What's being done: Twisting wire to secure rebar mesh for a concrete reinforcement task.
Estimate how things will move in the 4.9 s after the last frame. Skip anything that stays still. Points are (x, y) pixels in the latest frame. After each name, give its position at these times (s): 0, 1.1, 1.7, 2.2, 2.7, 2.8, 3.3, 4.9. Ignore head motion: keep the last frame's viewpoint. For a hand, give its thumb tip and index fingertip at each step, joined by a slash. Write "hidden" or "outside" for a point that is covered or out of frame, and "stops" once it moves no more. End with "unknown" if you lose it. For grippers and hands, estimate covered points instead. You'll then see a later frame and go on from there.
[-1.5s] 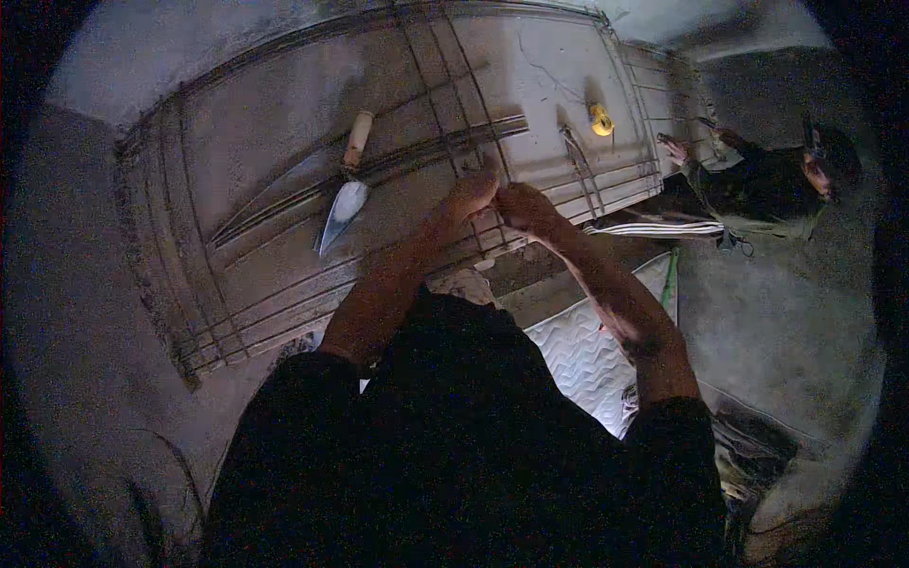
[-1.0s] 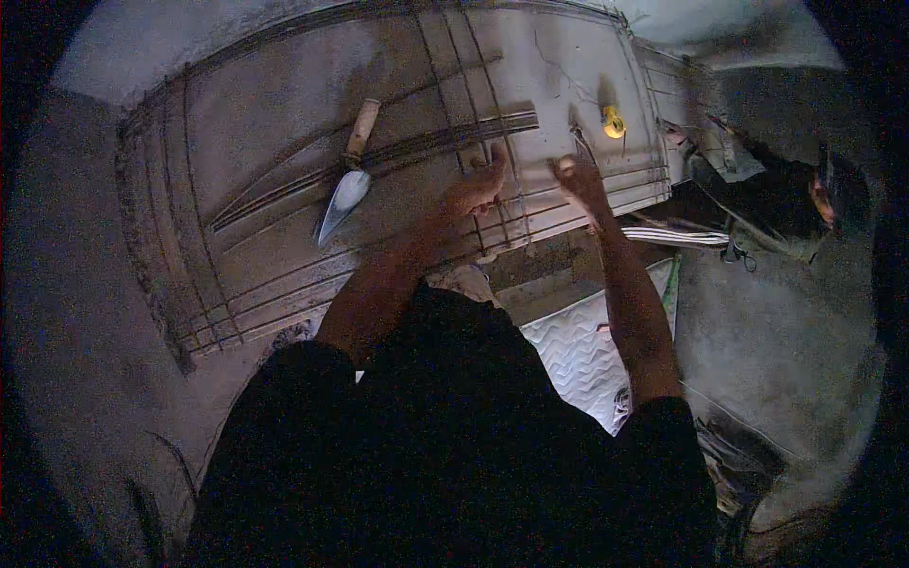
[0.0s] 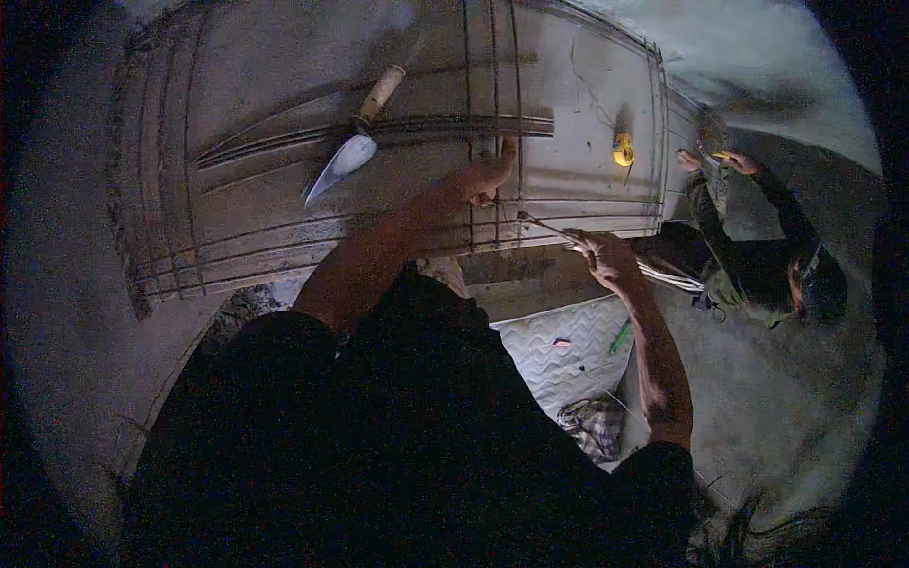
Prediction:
long metal pincers: (557, 231) (540, 224) (540, 221) (543, 220) (538, 225) (540, 228) (545, 244) (545, 240)
thin tie wire piece: (497, 202) (499, 204) (499, 204) (503, 203) (499, 203) (505, 205) (517, 215) (506, 207)
left hand: (511, 143)/(504, 181) (515, 146)/(508, 171) (520, 151)/(499, 188) (521, 157)/(512, 192) (514, 157)/(505, 170) (530, 164)/(517, 183) (541, 212)/(528, 177) (556, 258)/(555, 243)
right hand: (582, 252)/(572, 231) (561, 245)/(559, 218) (581, 238)/(573, 216) (571, 247)/(570, 210) (555, 225)/(572, 254) (564, 234)/(576, 262) (558, 268)/(573, 240) (566, 272)/(559, 254)

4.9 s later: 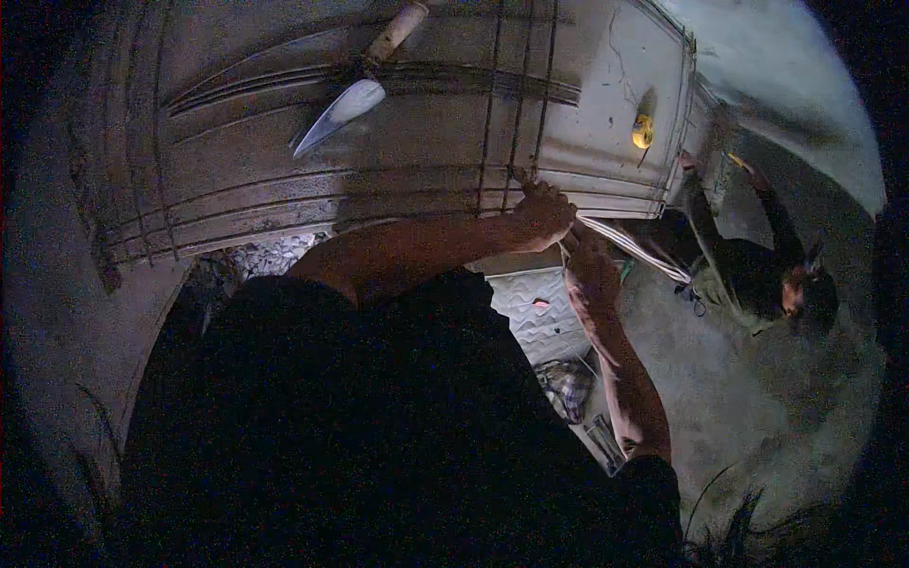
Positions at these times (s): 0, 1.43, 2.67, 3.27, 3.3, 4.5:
long metal pincers: (555, 216) (580, 204) (576, 202) (589, 227) (589, 227) (586, 170)
left hand: (559, 231)/(560, 215) (575, 217)/(594, 167) (571, 216)/(584, 166) (561, 218)/(570, 194) (559, 213)/(567, 189) (520, 79)/(514, 90)
right hand: (569, 250)/(566, 230) (595, 202)/(613, 231) (599, 210)/(606, 202) (621, 232)/(618, 270) (620, 236)/(617, 273) (568, 199)/(563, 198)

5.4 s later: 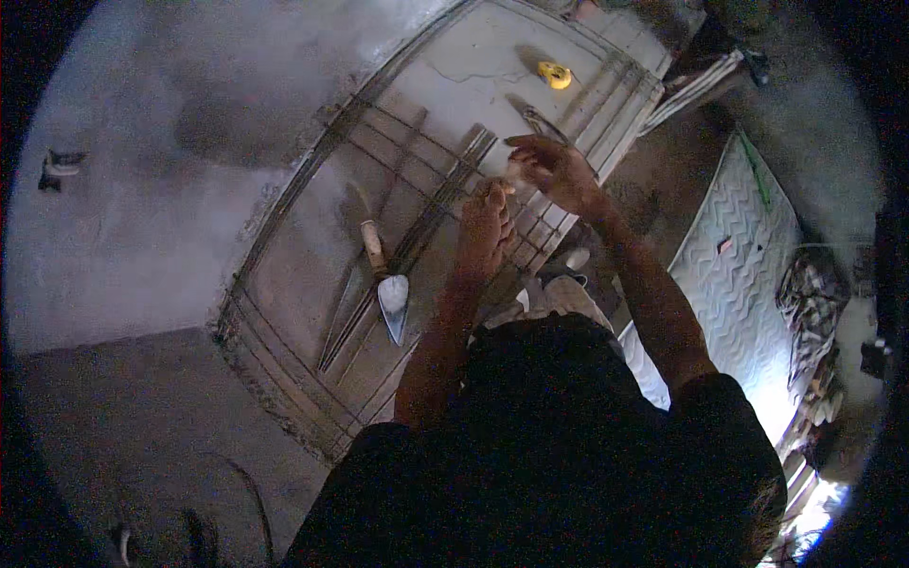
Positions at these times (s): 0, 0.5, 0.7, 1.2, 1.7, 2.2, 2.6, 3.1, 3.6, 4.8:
thin tie wire piece: (503, 182) (508, 184) (509, 193) (523, 228) (525, 236) (534, 224) (535, 233) (527, 239) stops
left hand: (499, 189)/(509, 194) (514, 202)/(522, 207) (515, 213)/(520, 211) (514, 221)/(516, 235) (514, 230)/(509, 237) (506, 239)/(501, 236) (511, 247)/(507, 243) (508, 243)/(504, 240) (509, 252)/(503, 237) (527, 248)/(512, 223)
right hand: (523, 165)/(515, 150) (509, 167)/(505, 161) (514, 197)/(510, 192) (536, 228)/(537, 225) (541, 244)/(548, 240) (563, 235)/(560, 229) (563, 234)/(565, 228) (546, 239)/(546, 230) (544, 244)/(544, 237) (535, 256)/(530, 245)

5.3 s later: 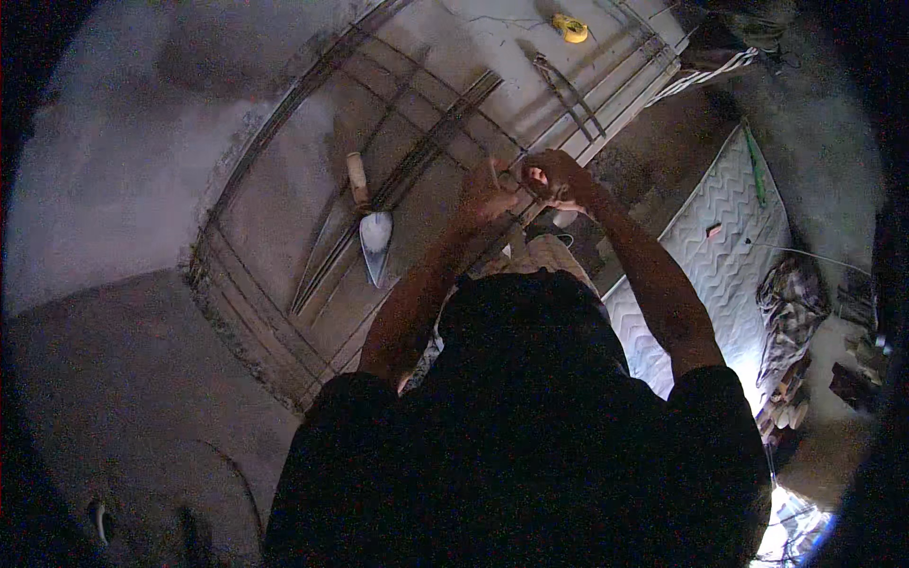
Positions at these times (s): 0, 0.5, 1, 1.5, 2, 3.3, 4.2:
long metal pincers: (568, 97) (568, 97) (568, 97) (568, 97) (568, 97) (581, 168) (566, 172)
thin tie wire piece: (514, 176) (522, 172) (535, 187) (518, 180) (529, 181) (513, 199) (534, 184)
left hand: (515, 188)/(502, 163) (523, 158)/(513, 155) (529, 168)/(529, 176) (506, 169)/(506, 160) (524, 180)/(506, 145) (501, 163)/(522, 180) (497, 146)/(525, 159)
right hand: (528, 184)/(531, 177) (530, 186)/(532, 179) (540, 189)/(544, 199) (530, 193)/(516, 183) (536, 184)/(543, 173) (622, 173)/(594, 153) (601, 166)/(572, 147)

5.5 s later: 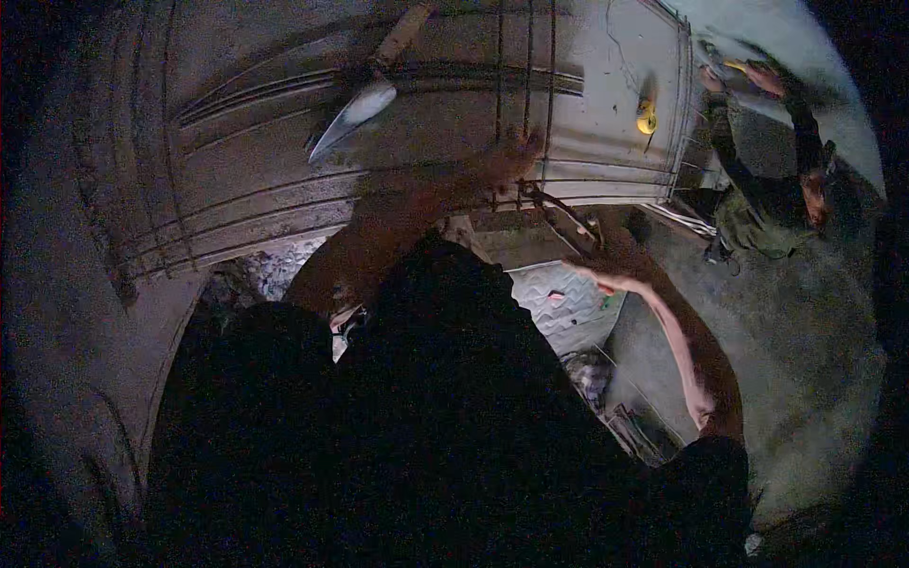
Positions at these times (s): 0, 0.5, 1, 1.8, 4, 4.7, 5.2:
long metal pincers: (565, 222) (576, 221) (578, 214) (575, 214) (550, 267) (595, 167) (570, 155)
thin tie wire piece: (527, 185) (539, 193) (531, 188) (529, 189) (538, 231) hidden hidden
left hand: (547, 146)/(535, 138) (556, 191)/(555, 184) (595, 235)/(606, 200) (584, 233)/(597, 211) (527, 248)/(538, 225) (581, 82)/(570, 72) (588, 37)/(603, 34)
right hand: (574, 250)/(579, 237) (599, 253)/(607, 237) (597, 239)/(601, 238) (604, 242)/(602, 242) (533, 297)/(533, 289) (581, 196)/(588, 196) (554, 180)/(566, 182)

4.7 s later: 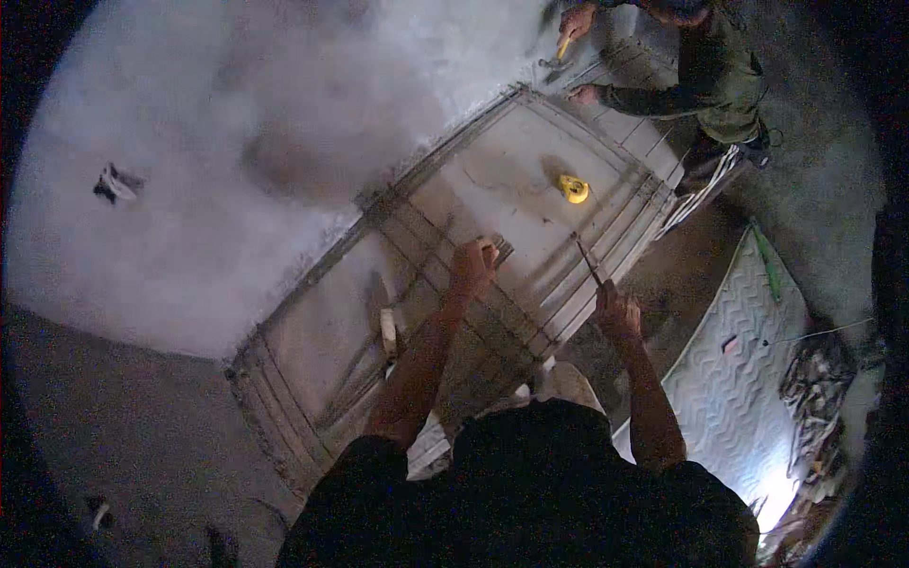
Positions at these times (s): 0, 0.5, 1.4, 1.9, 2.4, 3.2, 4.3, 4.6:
long metal pincers: (591, 266) (568, 282) (585, 278) (588, 267) stops
thin tie wire piece: (497, 186) (521, 194) (481, 175) (545, 299) (579, 306) (592, 290) (560, 305) (550, 323)
left hand: (499, 249)/(493, 249) (493, 199)/(496, 185) (469, 199)/(466, 166) (557, 326)/(557, 300) (542, 335)/(556, 305) (589, 288)/(593, 277) (536, 269)/(542, 273) (534, 270)/(543, 269)
right hand: (599, 298)/(607, 290) (569, 313)/(583, 302) (600, 288)/(602, 283) (560, 289)/(557, 267) (615, 271)/(602, 252) (575, 302)/(567, 297) (575, 320)/(570, 310) (561, 339)/(558, 328)

